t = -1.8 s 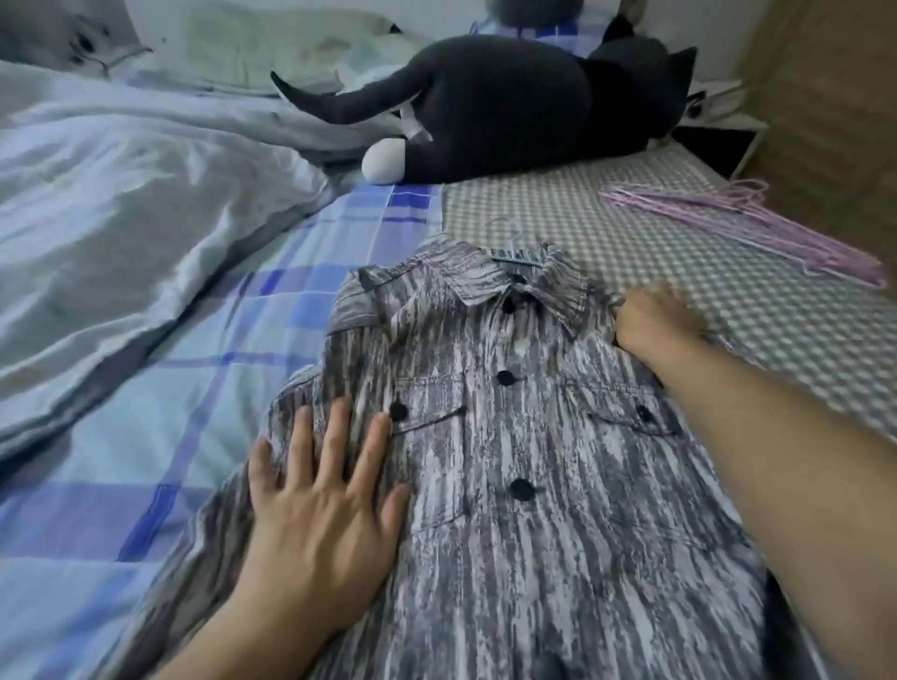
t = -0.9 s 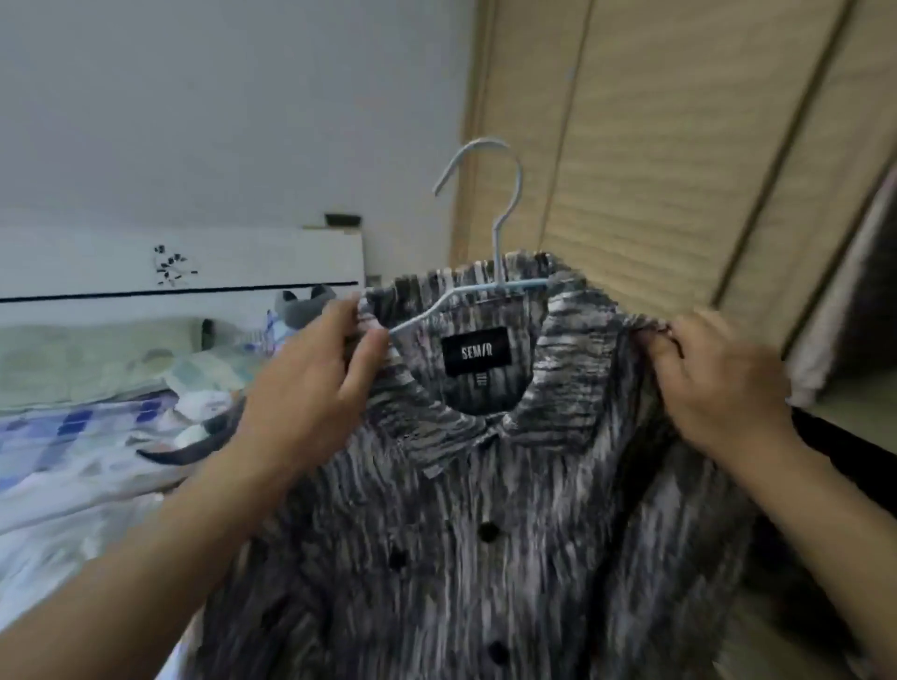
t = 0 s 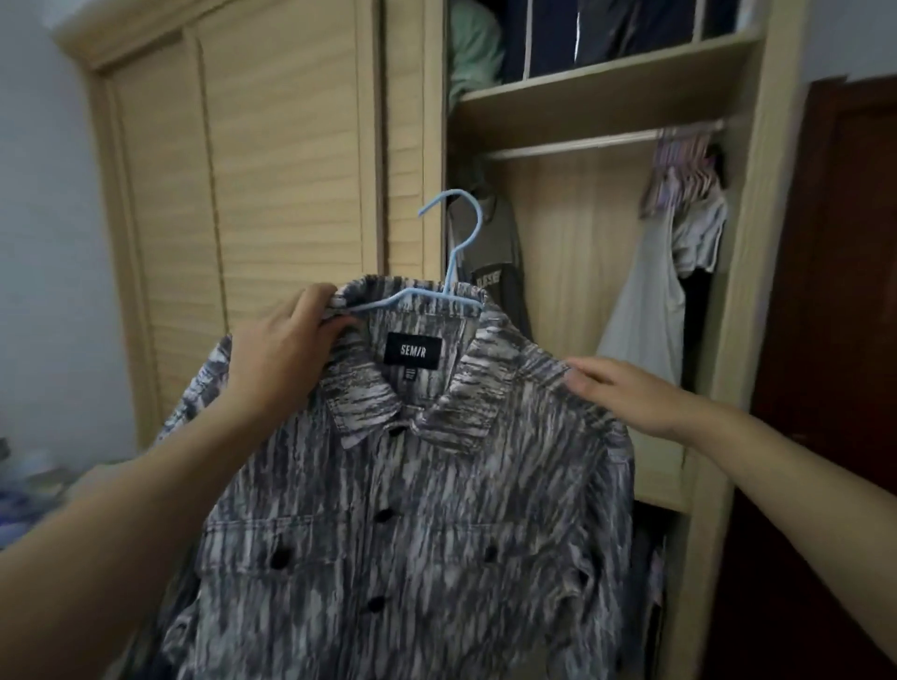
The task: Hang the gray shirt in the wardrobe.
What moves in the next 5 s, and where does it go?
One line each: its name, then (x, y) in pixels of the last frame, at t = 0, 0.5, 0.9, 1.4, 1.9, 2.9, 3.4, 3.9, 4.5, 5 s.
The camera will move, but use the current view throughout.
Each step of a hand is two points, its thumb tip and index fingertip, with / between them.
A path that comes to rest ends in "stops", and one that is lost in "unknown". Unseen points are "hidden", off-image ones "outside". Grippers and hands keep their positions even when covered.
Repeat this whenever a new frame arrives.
gray streaked shirt: (406, 540) (521, 420) (587, 367) (611, 325) (537, 278) (495, 283) (515, 289) (530, 292) (487, 296) (482, 301)
light blue hanger: (446, 294) (509, 291) (593, 264) (602, 221) (532, 178) (495, 185) (501, 198) (520, 195) (521, 185) (475, 178)
left hand: (348, 317)/(323, 299) (457, 313)/(442, 317) (556, 274)/(548, 284) (551, 255)/(544, 259) (444, 230)/(438, 212) (440, 229)/(431, 203) (495, 365)/(495, 329) (521, 353)/(522, 344) (446, 284)/(448, 264) (445, 285)/(433, 250)
right hand: (554, 381)/(542, 382) (588, 319)/(619, 332) (614, 291)/(634, 308) (618, 245)/(640, 247) (538, 186)/(555, 184) (488, 199)/(499, 192) (545, 215)/(551, 210) (561, 206)/(564, 205) (485, 207)/(495, 201) (468, 200)/(466, 203)

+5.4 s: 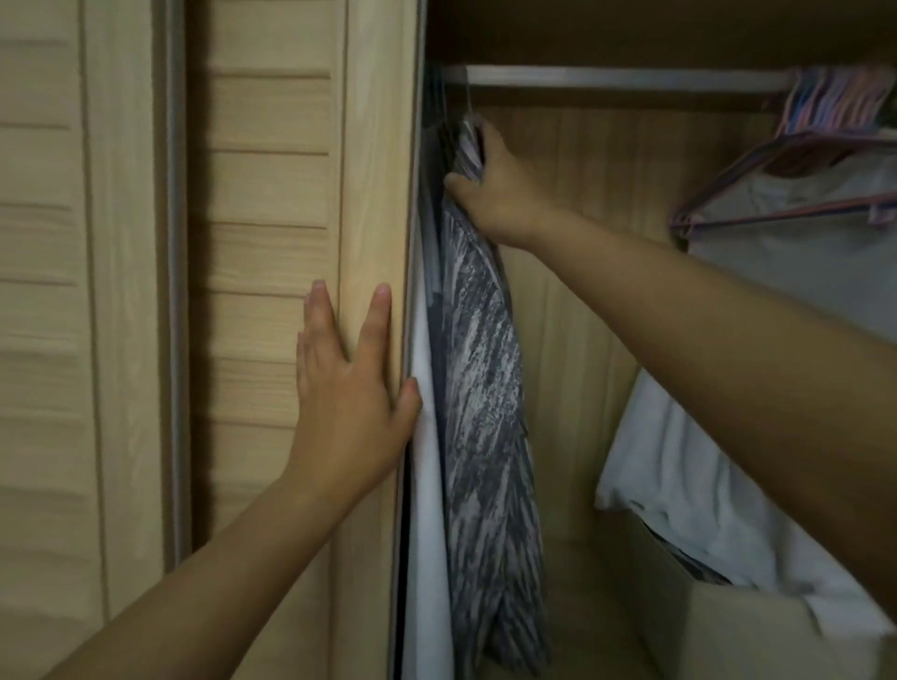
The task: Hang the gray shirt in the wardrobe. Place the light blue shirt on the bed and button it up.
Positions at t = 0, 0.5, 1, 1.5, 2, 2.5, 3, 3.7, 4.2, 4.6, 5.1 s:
gray streaked shirt: (488, 407) (548, 369) hidden hidden hidden hidden hidden hidden hidden hidden hidden
left hand: (411, 378)/(377, 285) (554, 478)/(531, 398) unknown
right hand: (444, 175)/(475, 123) (688, 494)/(683, 405) unknown

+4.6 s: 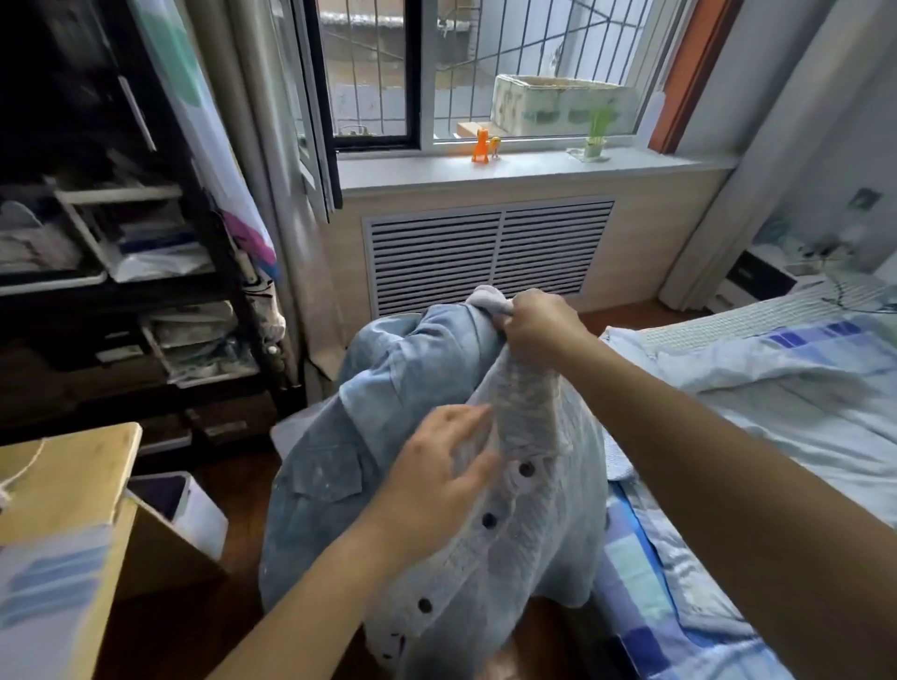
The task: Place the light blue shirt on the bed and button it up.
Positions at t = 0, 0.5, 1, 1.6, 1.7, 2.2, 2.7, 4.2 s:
light blue plaid shirt: (512, 505) (534, 535) (506, 566) outside outside outside outside outside
left hand: (496, 447)/(493, 404) (568, 447)/(516, 348) (552, 488)/(521, 497) unknown
right hand: (496, 313)/(514, 327) (540, 358)/(534, 366) (667, 451)/(668, 456) unknown

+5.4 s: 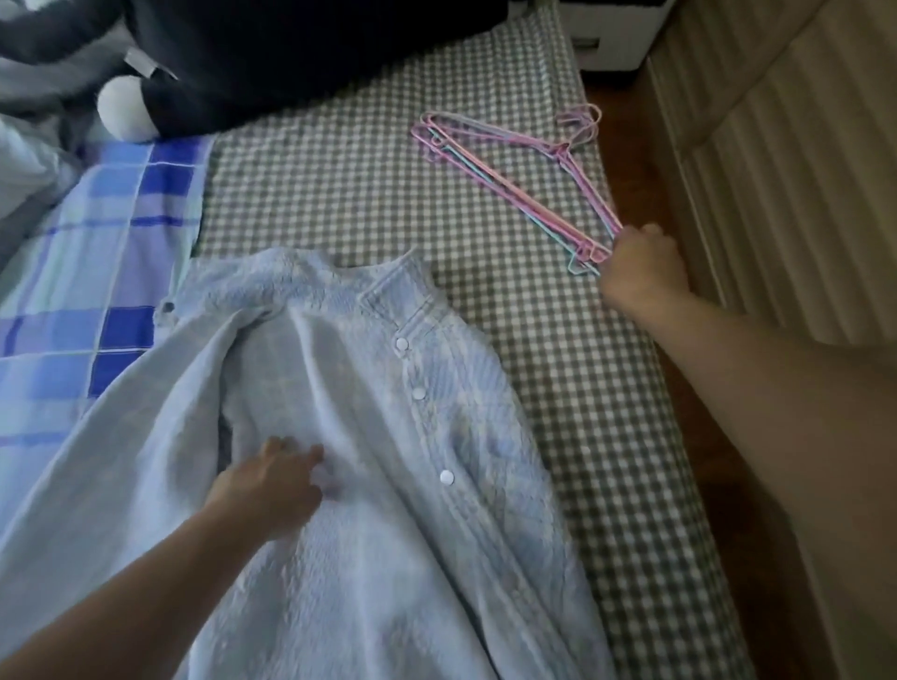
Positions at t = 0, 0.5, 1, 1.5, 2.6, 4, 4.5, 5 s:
light blue plaid shirt: (336, 519) (336, 519) (336, 519) (335, 517) (301, 536) (318, 495) (324, 512) (340, 502)
pale pink hanger: (556, 150) (557, 150) (519, 63) (370, 299) (306, 313) (210, 223) (235, 301) (235, 301)
left hand: (317, 481)/(322, 446) (320, 457)/(304, 466) (333, 475)/(323, 456) (100, 423)/(73, 403) (186, 597)/(213, 551) (127, 277)/(158, 253) (220, 466)/(220, 426) (255, 327)/(234, 296)
right hand: (616, 262)/(626, 243) (628, 253)/(634, 235) (577, 195)/(566, 199) (444, 344)/(448, 324) (291, 319)/(296, 357) (356, 207)/(366, 219) (328, 403)/(353, 359) (338, 382)/(333, 389)

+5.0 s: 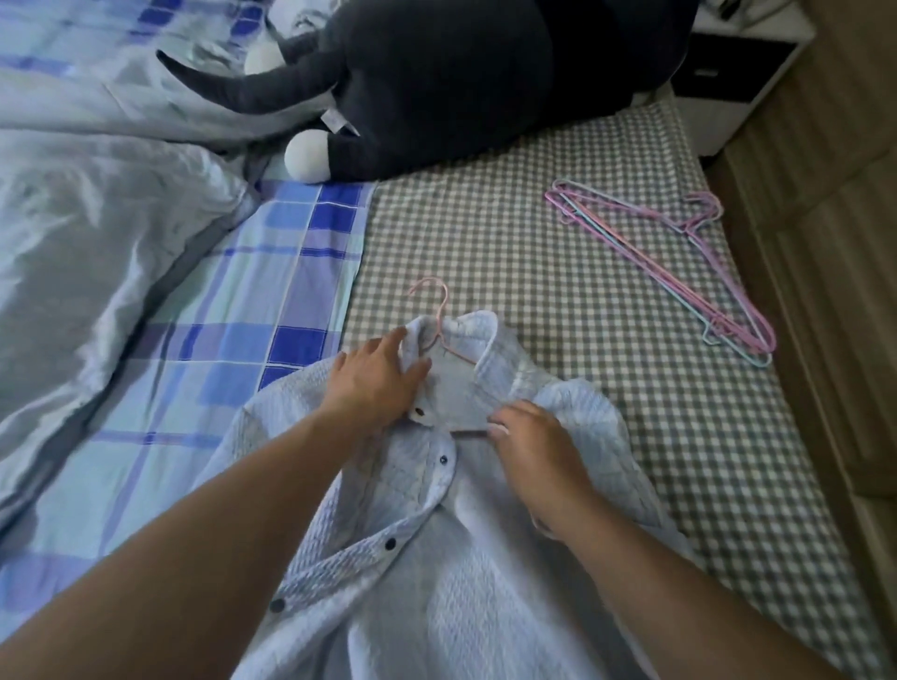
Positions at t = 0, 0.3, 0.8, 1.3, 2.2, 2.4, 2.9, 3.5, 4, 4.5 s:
light blue plaid shirt: (455, 547) (457, 551) (461, 584) (448, 566) (452, 600) (449, 650) (451, 649) outside (445, 621) (453, 621)
pale pink hanger: (440, 341) (440, 341) (432, 408) (413, 312) (422, 332) stops
left hand: (426, 361)/(400, 329) (388, 389)/(378, 349) (335, 462)/(361, 388) (334, 357)/(338, 297) (279, 637)/(229, 627) outside outside outside outside outside
right hand: (501, 424)/(492, 430) (626, 448)/(614, 449) (524, 409)/(532, 356) (550, 344)/(571, 380) (595, 554)/(611, 528) (614, 546)/(642, 553) outside/(636, 634) outside outside outside

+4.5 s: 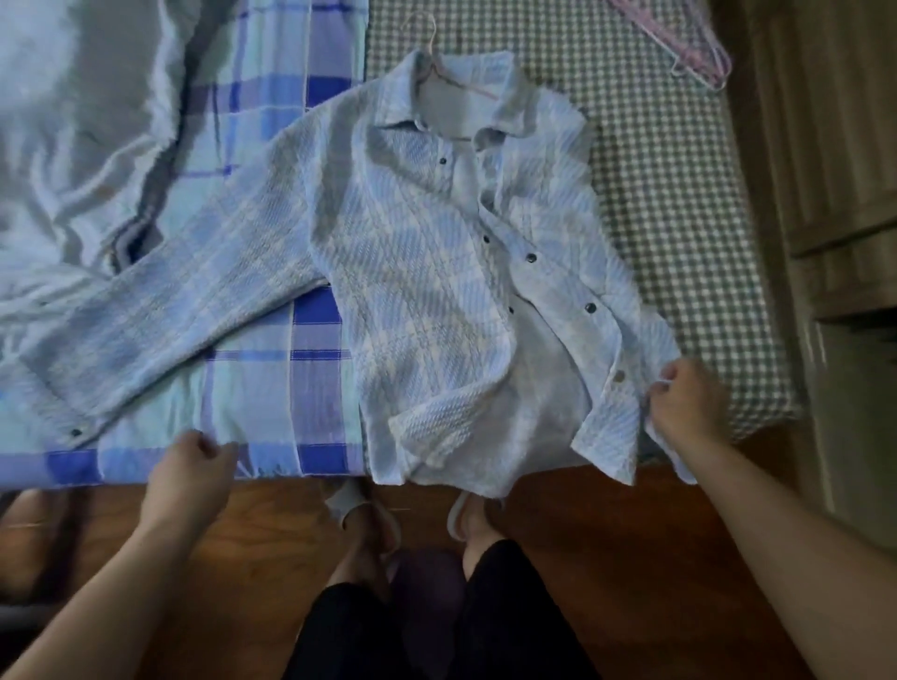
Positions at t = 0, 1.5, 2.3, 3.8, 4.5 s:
light blue plaid shirt: (476, 273) (408, 303) (435, 271) (420, 306) (419, 365)
left hand: (232, 445)/(223, 460) (380, 440)/(397, 421) (444, 270)/(446, 280) (428, 364)/(391, 353) (412, 421)/(396, 393)
right hand: (661, 382)/(663, 375) (547, 379)/(533, 375) (561, 296)/(555, 289) (464, 327)/(494, 295) (411, 358)/(449, 326)

